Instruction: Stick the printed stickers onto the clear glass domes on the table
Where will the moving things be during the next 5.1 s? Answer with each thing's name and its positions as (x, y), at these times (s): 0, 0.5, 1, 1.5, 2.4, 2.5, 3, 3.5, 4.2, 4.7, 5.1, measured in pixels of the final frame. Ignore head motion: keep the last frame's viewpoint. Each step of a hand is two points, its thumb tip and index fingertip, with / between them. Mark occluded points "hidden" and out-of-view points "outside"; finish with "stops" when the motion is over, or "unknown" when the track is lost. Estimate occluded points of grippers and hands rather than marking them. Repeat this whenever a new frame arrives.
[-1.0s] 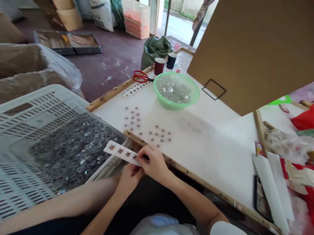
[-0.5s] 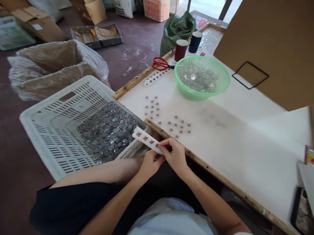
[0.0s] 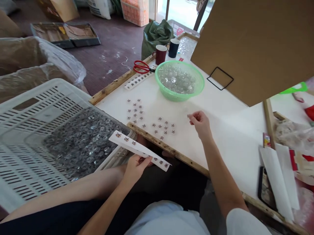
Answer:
small glass dome with sticker: hidden hidden hidden hidden hidden hidden hidden hidden (181, 117) (180, 118) (172, 116)
right hand: (188, 116)/(192, 118) (190, 118)/(191, 120) (185, 124)/(183, 124) (139, 146)/(137, 147) (208, 117)/(212, 120) (208, 119)/(212, 121) (186, 113)/(186, 113) (183, 114)/(183, 114) (181, 117)/(184, 117) (182, 119)/(182, 118) (175, 115)/(172, 116)

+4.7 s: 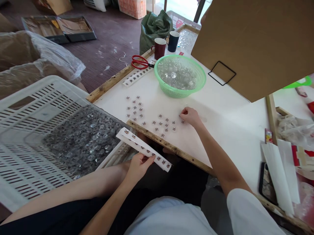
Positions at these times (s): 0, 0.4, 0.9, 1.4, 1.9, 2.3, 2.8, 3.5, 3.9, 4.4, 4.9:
small glass dome with sticker: (181, 115) (174, 114) (165, 116) stops
left hand: (156, 157)/(156, 156) (156, 158)/(156, 157) (156, 156)/(156, 156) (155, 156)/(155, 156) (156, 158)/(154, 163) (156, 158)/(153, 163) (156, 160)/(154, 164) (156, 160)/(155, 163) (156, 159)/(155, 161) (156, 159)/(157, 159) (156, 159)/(157, 159)
right hand: (182, 116)/(182, 115) (176, 112)/(173, 113) (181, 110)/(180, 111) (177, 115)/(176, 115) (139, 140)/(138, 141) (138, 139)/(139, 139) (141, 140)/(141, 143) (143, 138)/(143, 135) (155, 132)/(152, 134) (179, 113)/(180, 113) (178, 114)/(178, 115)

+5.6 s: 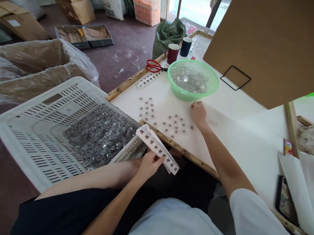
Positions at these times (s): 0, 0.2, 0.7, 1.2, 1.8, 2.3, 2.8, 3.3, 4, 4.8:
white printed sticker strips: (158, 149) (159, 149) (160, 150) (159, 151) (160, 149) (160, 149) (161, 150) (162, 154) (160, 151) (160, 151)
right hand: (193, 107)/(191, 107) (188, 110)/(190, 112) (181, 117)/(180, 118) (154, 131)/(155, 130) (193, 106)/(194, 106) (192, 111)/(192, 112) (190, 112)/(190, 108) (174, 140)/(177, 118) (161, 108)/(155, 99) (194, 115)/(190, 112)

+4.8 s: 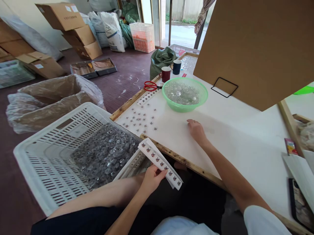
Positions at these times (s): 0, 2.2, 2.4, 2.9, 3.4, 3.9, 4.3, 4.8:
white printed sticker strips: (160, 163) (153, 179) (153, 175) (152, 170) (151, 165) (159, 177) (161, 179) (163, 178)
left hand: (169, 171)/(167, 172) (158, 184)/(159, 188) (158, 184)/(159, 186) unknown
right hand: (190, 125)/(186, 122) (203, 130)/(202, 129) (202, 112)/(200, 109) (174, 101)/(174, 96) (186, 87)/(186, 84) (198, 121)/(199, 118) (199, 118)/(197, 115) (203, 134)/(203, 132)

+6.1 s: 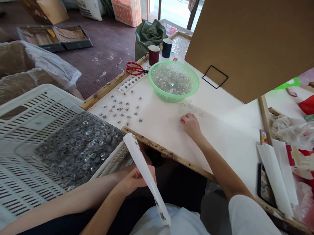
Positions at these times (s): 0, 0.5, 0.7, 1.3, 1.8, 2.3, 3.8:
right hand: (183, 120)/(180, 122) (187, 118)/(187, 119) (188, 118)/(187, 117) (191, 120)/(188, 121) (192, 118)/(192, 120) (195, 118)/(194, 118) (197, 111)/(194, 111)

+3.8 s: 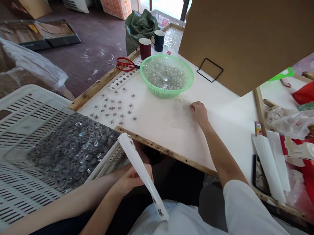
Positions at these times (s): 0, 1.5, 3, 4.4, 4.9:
white printed sticker strips: (144, 174) (145, 175) (145, 176) (146, 176) (137, 181)
left hand: (146, 182)/(148, 181) (148, 183)/(149, 182) (147, 184)/(149, 182) (147, 184)/(149, 183) (139, 185)/(142, 185)
right hand: (192, 107)/(189, 107) (188, 111)/(187, 105) (195, 109)/(197, 105) (201, 111)/(202, 108) (167, 139)/(163, 135)

